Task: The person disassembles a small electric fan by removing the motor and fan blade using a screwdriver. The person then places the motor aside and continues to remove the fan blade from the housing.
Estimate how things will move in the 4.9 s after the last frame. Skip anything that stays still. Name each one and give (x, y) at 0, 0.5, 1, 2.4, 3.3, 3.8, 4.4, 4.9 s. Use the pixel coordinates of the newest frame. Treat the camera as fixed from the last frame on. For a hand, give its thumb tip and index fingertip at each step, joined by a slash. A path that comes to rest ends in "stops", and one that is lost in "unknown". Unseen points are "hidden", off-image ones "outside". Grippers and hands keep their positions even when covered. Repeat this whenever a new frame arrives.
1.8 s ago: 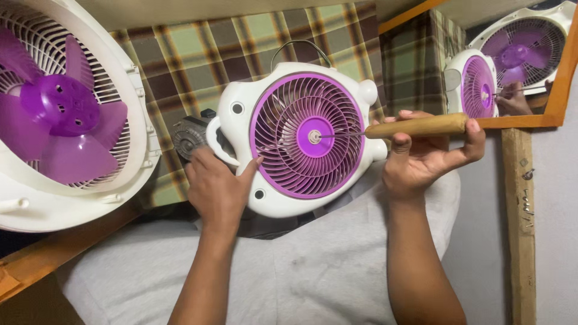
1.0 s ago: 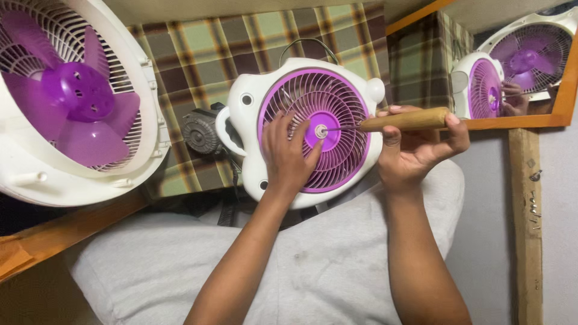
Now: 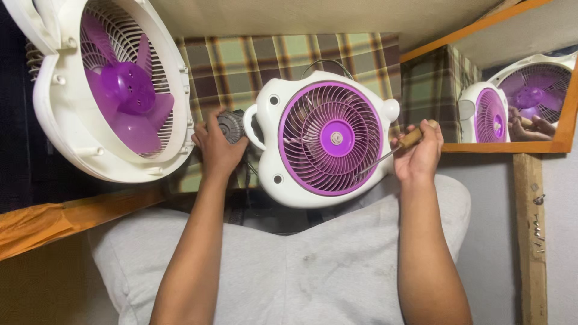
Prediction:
wooden-handled screwdriver: (403, 144) (404, 141) (404, 146) (397, 117) (380, 115) (366, 125) (370, 118) (365, 115)
grey metal fan motor: (229, 126) (214, 87) (219, 81) (209, 82) stops
left hand: (249, 140)/(220, 109) (227, 106)/(205, 71) (224, 85)/(199, 64) (331, 159)/(318, 125) stops
right hand: (425, 121)/(426, 124) (427, 119)/(430, 119) (428, 120)/(431, 116) (415, 114)/(410, 107) (377, 114)/(389, 106) (357, 128)/(364, 114) (359, 125)/(389, 100) (365, 120)/(381, 102)

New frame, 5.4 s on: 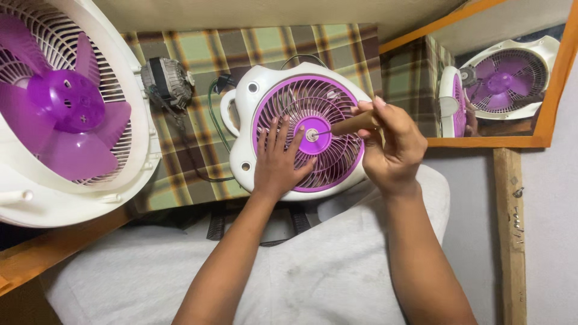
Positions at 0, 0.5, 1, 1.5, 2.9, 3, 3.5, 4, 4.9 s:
wooden-handled screwdriver: (349, 125) (350, 134) (353, 130) (356, 123) (361, 123) (364, 122) (367, 126) (363, 122) (369, 122)
left hand: (313, 161)/(302, 127) (313, 160)/(301, 127) (313, 161)/(301, 128) (314, 161)/(302, 128) (341, 139)/(349, 107) (340, 135)/(346, 111) (347, 137)/(350, 115) (350, 134)/(352, 112) (343, 136)/(347, 114)
right hand: (356, 129)/(376, 103) (359, 136)/(370, 119) (344, 143)/(374, 122) (358, 123)/(383, 112) (366, 124)/(379, 112) (360, 142)/(381, 114) (356, 136)/(381, 115) (349, 131)/(373, 100) (355, 136)/(382, 92)

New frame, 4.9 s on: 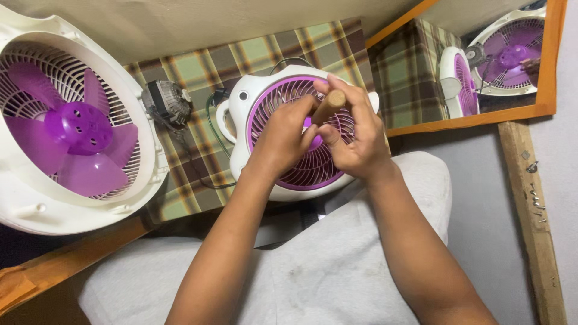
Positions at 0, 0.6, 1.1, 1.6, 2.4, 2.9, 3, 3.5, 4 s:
right hand: (315, 124)/(335, 78) (310, 127)/(336, 84) (314, 123)/(342, 83) (317, 121)/(336, 92) (316, 126)/(338, 94) (309, 123)/(339, 89) (314, 113)/(335, 79) (322, 108)/(344, 68) (325, 115)/(359, 66)

